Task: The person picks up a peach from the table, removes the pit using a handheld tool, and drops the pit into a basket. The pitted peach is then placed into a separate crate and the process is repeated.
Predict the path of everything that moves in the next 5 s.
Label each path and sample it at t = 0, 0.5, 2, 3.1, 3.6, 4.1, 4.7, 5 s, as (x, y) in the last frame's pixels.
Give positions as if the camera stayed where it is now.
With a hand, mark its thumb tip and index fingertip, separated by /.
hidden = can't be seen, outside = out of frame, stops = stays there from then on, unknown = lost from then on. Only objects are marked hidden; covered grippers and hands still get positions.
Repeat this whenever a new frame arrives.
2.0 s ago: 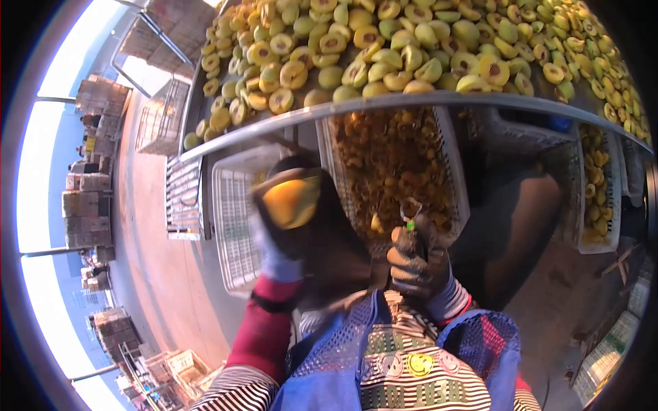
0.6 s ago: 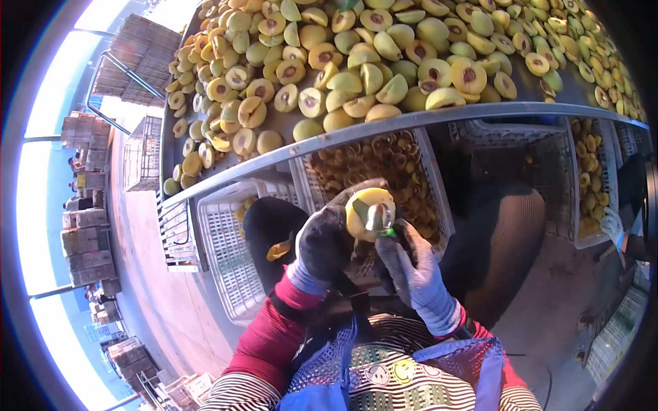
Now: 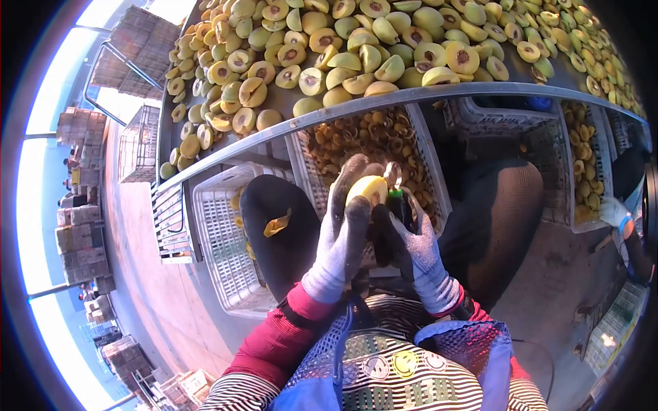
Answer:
pitting tool with metal loop and green collar: (396, 192) (381, 233) (386, 245) (370, 210) (371, 233) (403, 229) (347, 240) (348, 253)
yellow peach half: (367, 194) (370, 212) (222, 203) hidden hidden hidden hidden hidden
yellow peach half: (253, 92) (253, 92) (253, 92) (353, 187) (373, 209) (354, 210) (351, 220) (356, 230)
peach pit with flesh: hidden (367, 217) (382, 225) hidden hidden hidden hidden hidden
left hand: (362, 197)/(360, 166) (351, 187)/(369, 187) (223, 192)/(210, 183) (337, 173)/(346, 164) (353, 194)/(362, 184) (339, 201)/(346, 189) (327, 202)/(344, 191) (341, 202)/(362, 204)
right hand: (381, 214)/(385, 198) (378, 247)/(383, 228) (395, 234)/(390, 268) (370, 214)/(359, 213) (373, 245)/(360, 250) (410, 219)/(406, 258) (355, 241)/(344, 265) (359, 245)/(348, 283)

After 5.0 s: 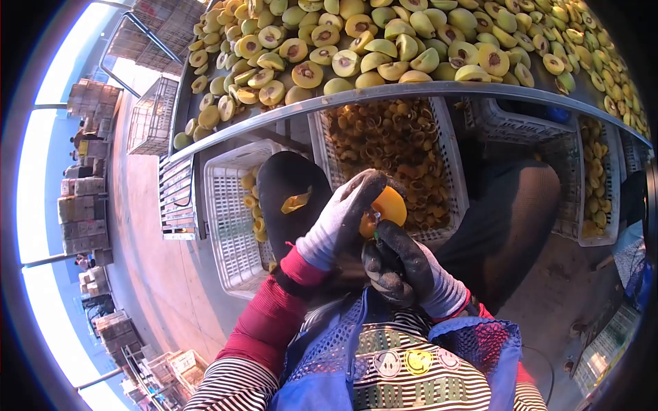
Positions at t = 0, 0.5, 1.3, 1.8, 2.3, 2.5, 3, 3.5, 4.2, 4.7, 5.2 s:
pitting tool with metal loop and green collar: (377, 232) (380, 225) (407, 259) (436, 221) (407, 209) (409, 203) (408, 152) (404, 198) (412, 206) (417, 209) (436, 207)
yellow peach half: (385, 211) (393, 205) (398, 215) (370, 201) hidden hidden hidden hidden hidden hidden hidden
pair of yellow peach halves: (307, 74) (307, 74) (307, 74) (307, 74) (307, 74) (311, 69) (372, 125) (393, 171) (413, 186) (427, 198) (388, 186)
peach pit with flesh: hidden hidden hidden hidden hidden hidden hidden (393, 178) (414, 191) (435, 189) (453, 188)
left hand: (376, 177)/(393, 185) (374, 181)/(390, 178) (377, 183)/(409, 185) (348, 188)/(360, 171) (260, 123)/(252, 128) (314, 75)/(292, 71) (376, 116)/(367, 107) (365, 158)/(376, 145) (393, 177)/(394, 159) (409, 177)/(417, 169) (366, 168)/(385, 169)
right hand: (390, 225)/(374, 264) (394, 227)/(376, 260) (425, 243)/(412, 291) (397, 237)/(400, 222) (391, 225)/(394, 213) (398, 214)/(401, 204) (407, 161)/(395, 171) (393, 210)/(400, 189) (400, 234)/(416, 207) (419, 236)/(403, 236) (445, 202)/(423, 223)

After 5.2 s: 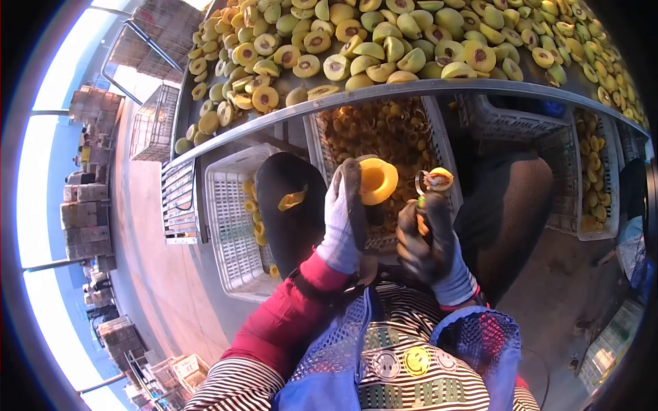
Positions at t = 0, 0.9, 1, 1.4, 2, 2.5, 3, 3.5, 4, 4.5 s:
pitting tool with metal loop and green collar: (423, 199) (403, 224) (398, 226) (389, 237) (381, 212) (399, 168) (408, 150) (402, 207) (394, 208) (400, 217)
pair of yellow peach halves: (375, 181) (381, 195) (385, 197) (404, 204) hidden hidden hidden hidden hidden hidden
yellow peach half: hidden hidden hidden hidden hidden (296, 92) (368, 180) (371, 182) (380, 187) (388, 193)
left hand: (353, 164)/(372, 165) (354, 179)/(381, 171) (358, 180)/(384, 170) (391, 182)/(408, 180) (233, 164)/(219, 155) (302, 98)/(289, 85) (366, 160)/(376, 163) (358, 162)/(371, 155) (365, 167)/(382, 165) (390, 177)/(392, 181)
right hand: (431, 194)/(410, 215) (402, 241)/(400, 217) (396, 244)/(395, 217) (395, 267)/(385, 242) (373, 227)/(372, 224) (383, 182)/(379, 171) (383, 168)/(388, 155) (380, 221)/(388, 201) (386, 222)/(397, 198) (396, 230)/(397, 211)

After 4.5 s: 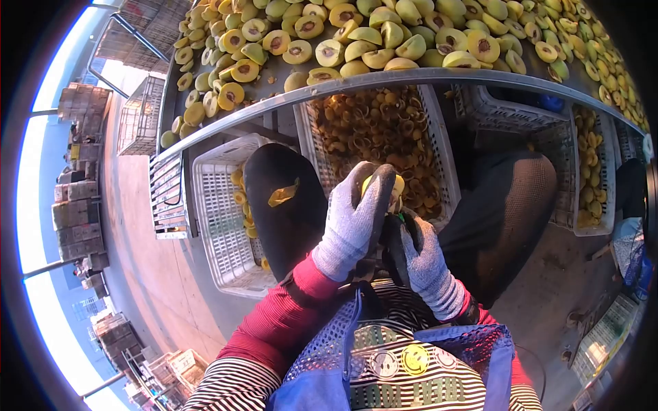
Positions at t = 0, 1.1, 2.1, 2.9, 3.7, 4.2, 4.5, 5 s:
pitting tool with metal loop and green collar: (399, 216) (377, 202) (393, 170) (386, 208) (394, 222) (426, 254) (409, 193) (412, 204)
yellow peach half: (231, 97) (231, 97) (320, 128) (374, 185) (393, 198) (382, 196) (378, 191) (348, 171)
left hand: (390, 173)/(391, 176) (203, 119)/(199, 117) (295, 82)/(316, 76) (349, 166)/(363, 162) (383, 175)/(388, 175) (364, 179)/(384, 174) (355, 183)/(366, 176) (339, 171)/(347, 157)
right hand: (395, 229)/(396, 209) (387, 193)/(373, 218) (379, 177)/(376, 179) (377, 222)/(385, 202) (405, 215)/(387, 259) (444, 232)/(428, 280) (390, 212)/(401, 197) (402, 214)/(405, 205)

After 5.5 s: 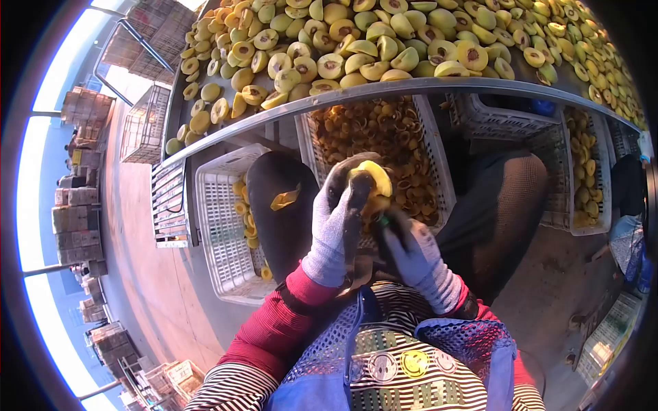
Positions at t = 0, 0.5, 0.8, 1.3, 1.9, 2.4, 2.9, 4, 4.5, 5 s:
pitting tool with metal loop and green collar: (381, 219) (378, 213) (376, 222) (387, 209) (397, 192) (410, 171) (394, 208) (383, 192) (383, 176) (390, 193)
yellow peach half: hidden hidden hidden hidden (341, 130) (378, 174) (385, 181) hidden hidden hidden
yellow peach half: hidden hidden hidden hidden hidden hidden hidden (299, 64) (373, 152) (380, 174)
left hand: (365, 173)/(375, 163) (350, 168)/(367, 153) (363, 176)/(376, 159) (215, 129)/(202, 123) (332, 145)/(330, 117) (357, 147)/(384, 150) (370, 156)/(380, 162) (311, 67)/(290, 60) (358, 140)/(367, 132) (378, 168)/(382, 156)
right hand: (382, 233)/(384, 212) (381, 230)/(380, 207) (377, 234)/(381, 216) (385, 216)/(391, 210) (376, 143)/(351, 146) (390, 183)/(387, 176) (381, 231)/(389, 207) (387, 197)/(371, 206) (382, 184)/(375, 175) (386, 205)/(381, 191)

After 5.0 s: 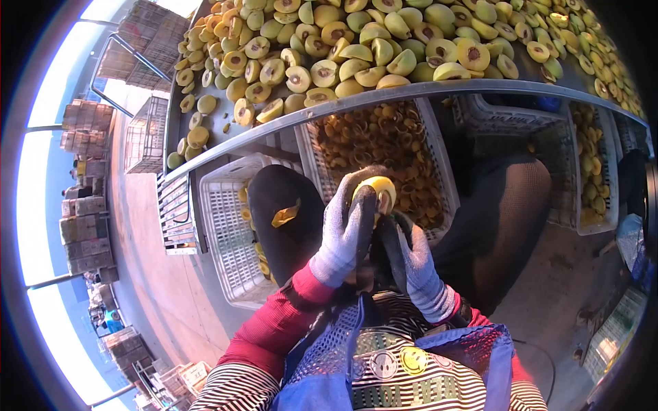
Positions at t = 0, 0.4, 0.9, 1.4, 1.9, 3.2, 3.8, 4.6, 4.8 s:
pitting tool with metal loop and green collar: (388, 213) (421, 192) (394, 231) (392, 240) (380, 255) (264, 247) (361, 217) (388, 261) (388, 239)
yellow peach half: (376, 196) (365, 212) (383, 214) (394, 219) (385, 226) hidden hidden hidden hidden
yellow peach half: hidden hidden hidden hidden hidden (240, 100) (337, 199) (385, 226) (267, 213)
peach pit with flesh: hidden hidden hidden hidden hidden hidden (342, 201) (388, 239) (390, 222)
left hand: (373, 191)/(378, 175) (362, 206)/(376, 187) (373, 199)/(381, 185) (389, 206)/(397, 196) (379, 209)/(391, 213) (250, 100)/(242, 92) (314, 185)/(335, 169) (371, 209)/(389, 209) (252, 208)/(266, 190)
right hand: (383, 226)/(378, 210) (393, 214)/(400, 198) (384, 249)/(389, 225) (393, 253)/(374, 269) (393, 240)/(393, 277) (303, 255)/(303, 239) (351, 227)/(355, 207) (402, 239)/(399, 284) (405, 227)/(397, 262)

